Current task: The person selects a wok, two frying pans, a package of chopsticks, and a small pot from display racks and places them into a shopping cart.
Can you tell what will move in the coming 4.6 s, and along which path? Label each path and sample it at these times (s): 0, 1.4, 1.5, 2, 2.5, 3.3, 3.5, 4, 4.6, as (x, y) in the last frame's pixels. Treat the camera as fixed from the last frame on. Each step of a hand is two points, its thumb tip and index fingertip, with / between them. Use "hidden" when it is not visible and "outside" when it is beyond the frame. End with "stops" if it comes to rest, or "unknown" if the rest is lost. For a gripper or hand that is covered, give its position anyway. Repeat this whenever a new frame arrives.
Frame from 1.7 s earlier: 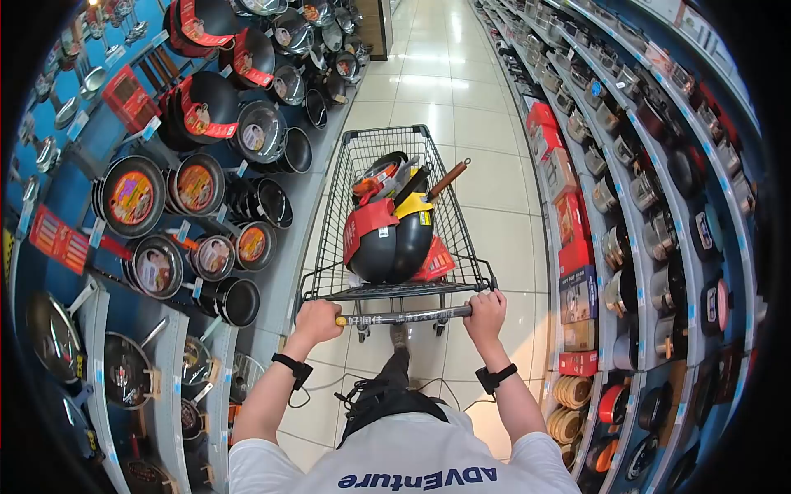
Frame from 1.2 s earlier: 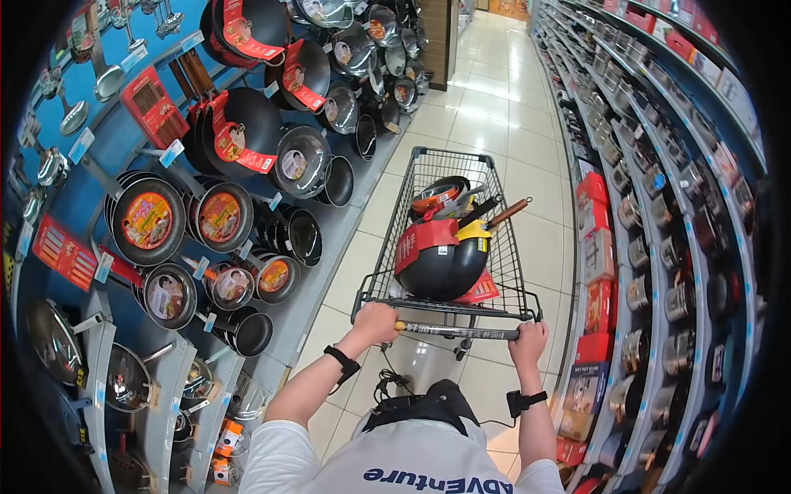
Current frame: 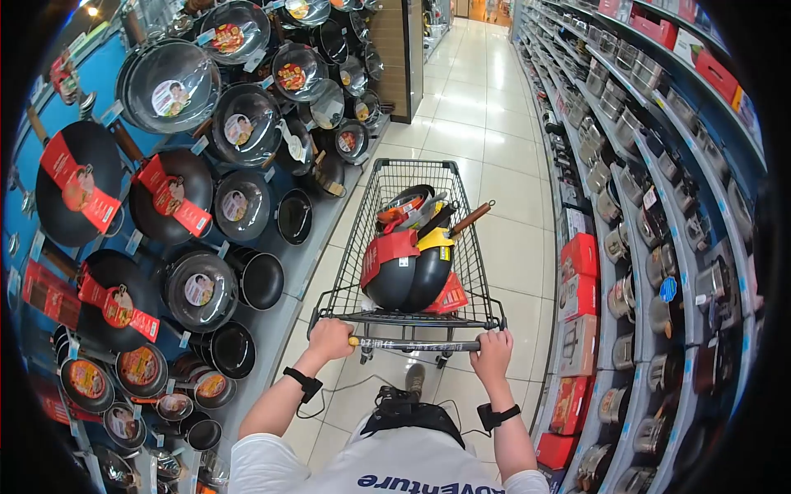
wire shopping cart: (414, 257) (477, 136) (476, 129) (471, 102) (472, 92) (472, 84) stops
left hand: (350, 343)/(346, 339) (448, 178)/(442, 178) (451, 171)/(445, 172) (453, 141)/(448, 141) (457, 122)/(453, 123) (457, 107)/(453, 107) stops
right hand: (476, 349)/(480, 342) (595, 44)/(597, 33) (575, 40)/(576, 29) (504, 136)/(504, 128) (505, 126)/(504, 122) (503, 117)/(502, 113) stops

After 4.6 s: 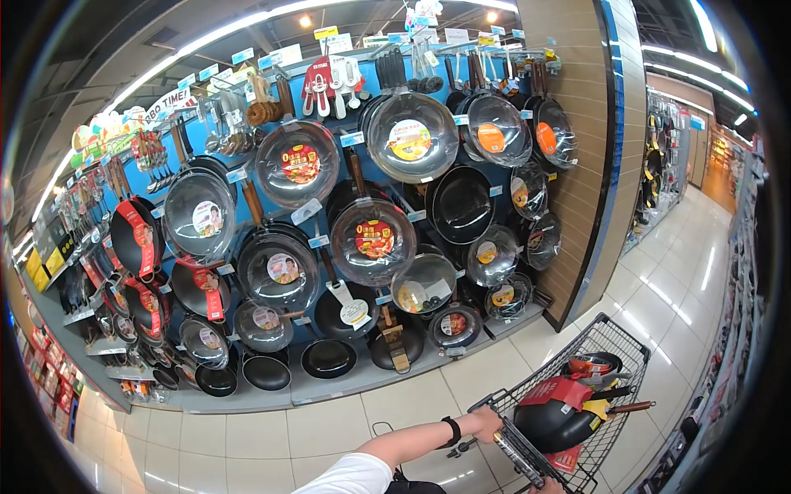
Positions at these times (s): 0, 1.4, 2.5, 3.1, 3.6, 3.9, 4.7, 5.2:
wire shopping cart: (566, 408) (501, 386) (521, 373) (546, 354) (555, 347) (556, 345) (558, 346) (557, 338)
left hand: (487, 437)/(491, 433) (425, 404)/(456, 388) (439, 401)/(466, 380) (469, 386)/(493, 363) (480, 381)/(503, 357) stops
right hand: (538, 485)/(545, 480) (492, 474)/(506, 470) (510, 463)/(515, 460) (538, 436)/(543, 431) (552, 428)/(556, 422) (554, 427)/(559, 421) (556, 426)/(562, 421) (556, 417)/(563, 414)

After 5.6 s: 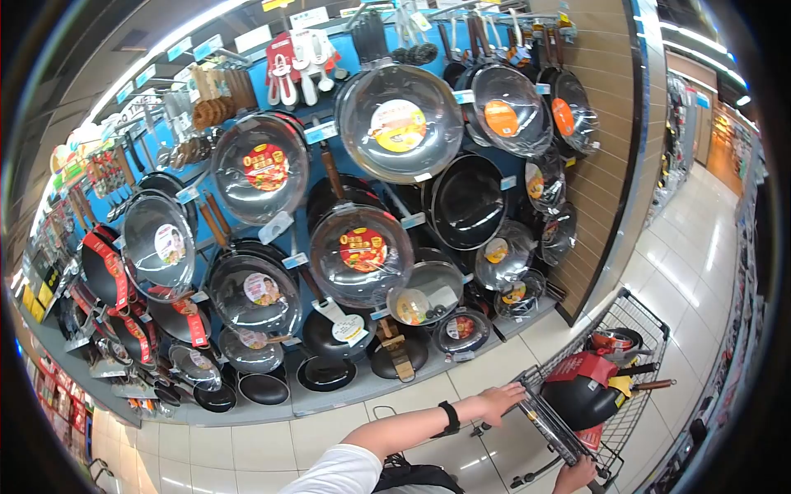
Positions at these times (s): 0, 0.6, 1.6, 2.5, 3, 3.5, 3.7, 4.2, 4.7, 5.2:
wire shopping cart: (591, 385) (602, 377) (621, 327) (632, 318) (638, 314) (606, 266) stops
left hand: (496, 426)/(526, 396) (501, 419)/(538, 385) (542, 385)/(571, 351) unknown
right hand: (573, 462)/(581, 457) (581, 454)/(587, 450) (612, 411)/(622, 402) unknown

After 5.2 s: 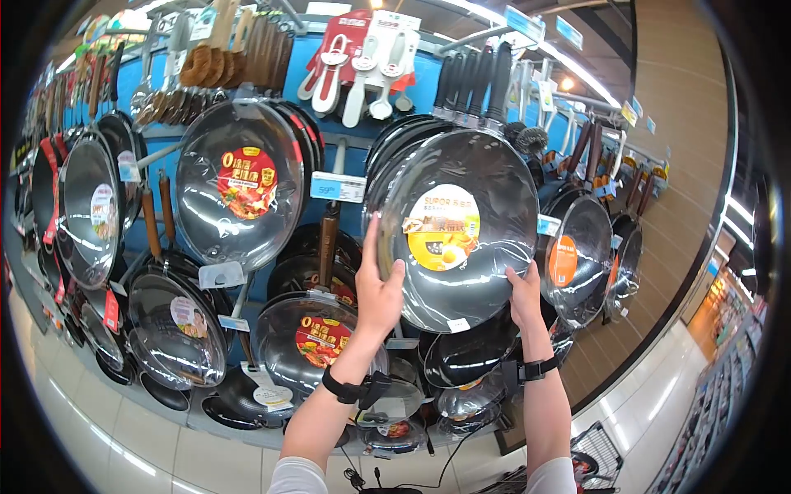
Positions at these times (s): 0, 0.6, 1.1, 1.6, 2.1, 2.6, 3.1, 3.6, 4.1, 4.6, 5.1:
large wok with yellow and white label: (457, 231) (465, 234) (470, 237) (465, 235) (469, 233) (473, 238) (476, 236) (464, 233) stops
left hand: (401, 263)/(376, 217) (400, 279)/(380, 227) (418, 290)/(385, 234) (389, 270)/(381, 229) (389, 261)/(383, 228) (385, 269)/(382, 231) (386, 266)/(383, 230) (380, 256)/(371, 227) (376, 264)/(363, 241) (408, 357)/(408, 348) outside/(543, 486)
right hand: (508, 269)/(517, 253) (506, 268)/(512, 256) (504, 267)/(509, 256) (516, 272)/(524, 264) (523, 274)/(532, 266) (528, 281)/(536, 272) (534, 280)/(542, 271) (520, 273)/(528, 268) (509, 277)/(511, 273) (519, 364)/(514, 353) outside/(579, 492)

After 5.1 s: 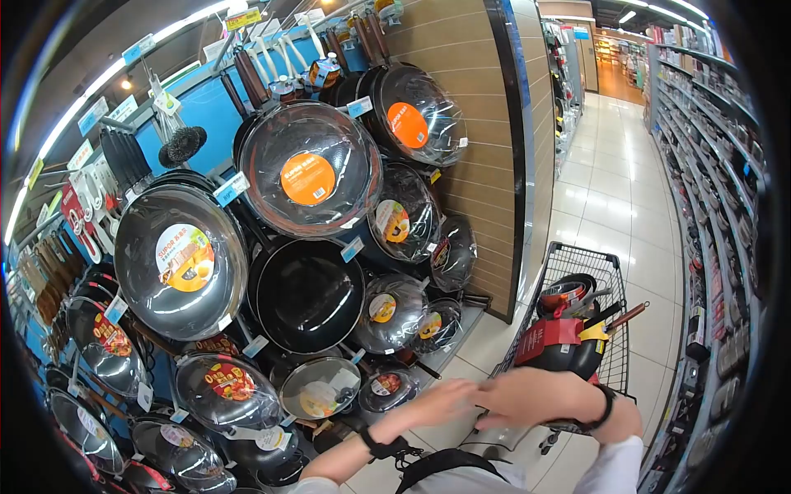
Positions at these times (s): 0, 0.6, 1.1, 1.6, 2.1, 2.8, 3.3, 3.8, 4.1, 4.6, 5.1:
wire shopping cart: (569, 340) (579, 346) (563, 355) (554, 385) (538, 437) outside outside outside outside hidden hidden
left hand: (467, 409)/(475, 386) (515, 420)/(527, 408) (517, 419)/(524, 411) (511, 439)/(513, 430) (491, 490)/(484, 476) outside unknown
right hand: (480, 428)/(475, 402) (578, 466)/(590, 447) (581, 424)/(588, 432) (564, 454)/(580, 450) outside/(555, 492) outside unknown

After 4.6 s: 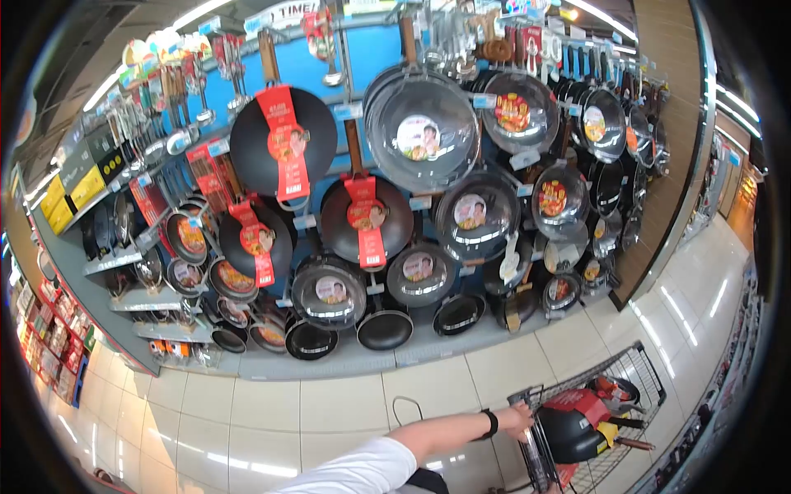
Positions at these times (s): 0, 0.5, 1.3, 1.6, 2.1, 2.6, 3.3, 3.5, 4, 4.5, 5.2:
wire shopping cart: (583, 420) (536, 435) (519, 454) (521, 457) (525, 460) (521, 465) (518, 466) (519, 466) (523, 469) (546, 456) (631, 404)
left hand: (521, 443)/(524, 426) (477, 459)/(487, 441) (449, 463)/(457, 448) (450, 467)/(457, 452) (454, 470)/(459, 455) (456, 469)/(461, 455) (455, 470)/(462, 456) (456, 469)/(462, 455) (457, 471)/(462, 456) (483, 468)/(489, 454) (564, 425)/(569, 414)
right hand: (543, 488)/(552, 483) outside outside outside outside outside outside outside outside outside (599, 482)/(611, 473)

